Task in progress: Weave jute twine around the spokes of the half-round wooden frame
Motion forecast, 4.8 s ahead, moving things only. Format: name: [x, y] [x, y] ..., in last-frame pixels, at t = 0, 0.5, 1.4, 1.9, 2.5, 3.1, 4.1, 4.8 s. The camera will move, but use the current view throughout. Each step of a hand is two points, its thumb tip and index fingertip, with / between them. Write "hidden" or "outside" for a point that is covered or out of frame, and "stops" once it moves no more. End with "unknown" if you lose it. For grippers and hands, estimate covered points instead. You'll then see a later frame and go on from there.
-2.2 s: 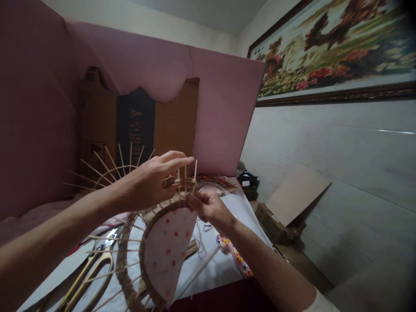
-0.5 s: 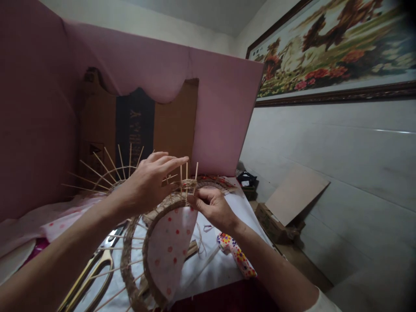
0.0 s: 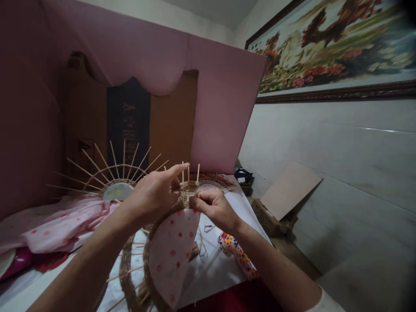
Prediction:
half-round spoked frame with polka-dot fabric and jute: [164, 246] [164, 244] [165, 233] [165, 228] [163, 230] [163, 231] [163, 233] [160, 231]
floral-patterned hot glue gun: [235, 249] [235, 249] [235, 249] [235, 249] [235, 249] [235, 249] [261, 232] [211, 179]
left hand: [178, 189]/[189, 165] [177, 188]/[189, 170] [172, 164]/[180, 151] unknown
right hand: [190, 198]/[200, 212] [190, 197]/[203, 212] [193, 213]/[181, 205] [186, 212]/[176, 207] [185, 214]/[177, 211] [205, 207]/[197, 199] [253, 231]/[253, 231] [206, 193]/[206, 215]

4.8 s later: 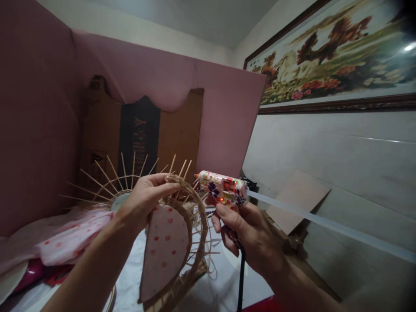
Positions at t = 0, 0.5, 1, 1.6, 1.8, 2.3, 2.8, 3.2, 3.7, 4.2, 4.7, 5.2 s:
floral-patterned hot glue gun: [222, 192] [213, 195] stops
left hand: [185, 185]/[186, 183] [184, 187]/[183, 180] [185, 187]/[184, 179] [187, 187]/[186, 181] [186, 188]/[185, 181] [188, 188]/[187, 180] [187, 190]/[187, 182] [185, 193]/[187, 182] [186, 191]/[187, 181] [180, 176]/[186, 181] stops
right hand: [218, 206]/[218, 228] [209, 209]/[214, 235] [207, 212]/[220, 239] [206, 208]/[217, 234] [206, 209]/[216, 233] [208, 207]/[217, 228] [208, 206]/[204, 222] [208, 206]/[207, 225] [208, 205]/[211, 227] [207, 206]/[210, 229] [208, 208]/[208, 227] [207, 208]/[206, 230]

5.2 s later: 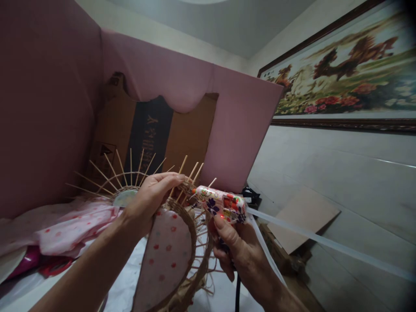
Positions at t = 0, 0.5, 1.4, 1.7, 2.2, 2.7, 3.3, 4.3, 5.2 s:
half-round spoked frame with polka-dot fabric and jute: [175, 252] [175, 252] [174, 250] [174, 252] [174, 253] [173, 253] [173, 253] [172, 252] [156, 225]
floral-patterned hot glue gun: [222, 205] [221, 205] [228, 203] [222, 207] [229, 202] [226, 204] [221, 206] [222, 206] [248, 249]
left hand: [187, 179]/[194, 184] [186, 179]/[193, 185] [186, 178]/[192, 186] [188, 179]/[194, 185] [188, 179]/[193, 188] [188, 179]/[193, 188] [189, 180]/[193, 190] [188, 178]/[192, 190] [154, 164]/[162, 162]
right hand: [216, 216]/[210, 240] [216, 215]/[211, 235] [224, 216]/[216, 240] [217, 217]/[210, 243] [229, 209]/[218, 232] [225, 214]/[211, 228] [218, 212]/[213, 240] [218, 215]/[213, 242] [249, 254]/[248, 254]

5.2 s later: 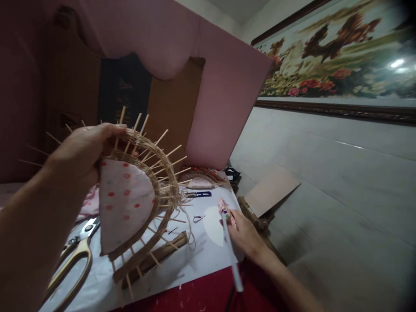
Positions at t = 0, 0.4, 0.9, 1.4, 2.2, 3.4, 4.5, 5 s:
half-round spoked frame with polka-dot fabric and jute: [135, 198] [138, 204] [154, 224] [162, 221] [166, 222] [169, 221] stops
floral-patterned hot glue gun: [224, 213] [217, 224] [223, 244] hidden hidden hidden hidden hidden
left hand: [127, 134]/[137, 134] [138, 138]/[147, 140] [170, 152]/[171, 160] [175, 155]/[175, 165] [179, 158]/[178, 166] [178, 155]/[182, 153] [175, 165]/[183, 160] [179, 167]/[182, 162]
right hand: [225, 218]/[225, 218] [220, 229]/[222, 224] [177, 174]/[177, 164] [180, 173]/[180, 172] [184, 173]/[181, 174] [186, 171]/[184, 174] stops

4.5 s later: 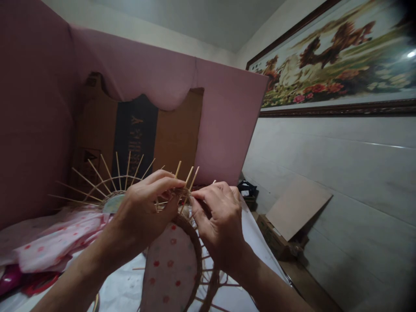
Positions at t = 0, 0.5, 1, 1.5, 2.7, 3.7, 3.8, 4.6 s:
left hand: [181, 194]/[189, 187] [185, 195]/[188, 190] [185, 193]/[189, 182] [169, 174]/[175, 166] [187, 197]/[186, 183] stops
right hand: [194, 199]/[191, 202] [194, 199]/[191, 202] [195, 199]/[192, 201] [195, 196]/[193, 201] [196, 197]/[194, 200] [195, 195]/[195, 200] [195, 195]/[195, 200] [201, 193]/[195, 192]

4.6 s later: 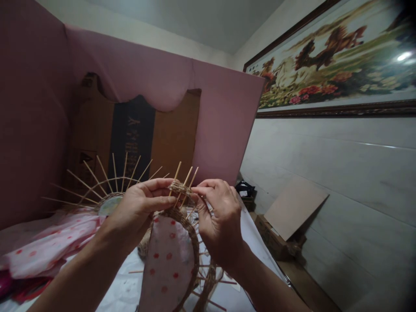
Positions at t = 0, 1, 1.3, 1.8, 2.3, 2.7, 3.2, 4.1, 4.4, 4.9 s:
left hand: [184, 198]/[183, 184] [186, 197]/[186, 184] [186, 198]/[186, 185] [186, 198]/[187, 185] [186, 198]/[186, 185] [185, 198]/[185, 185] [185, 199]/[184, 185] [193, 193]/[182, 183] stops
right hand: [198, 193]/[192, 193] [198, 192]/[196, 197] [198, 193]/[197, 199] [202, 196]/[199, 201] [202, 193]/[197, 198] [196, 198]/[196, 199] [197, 198]/[196, 202] stops

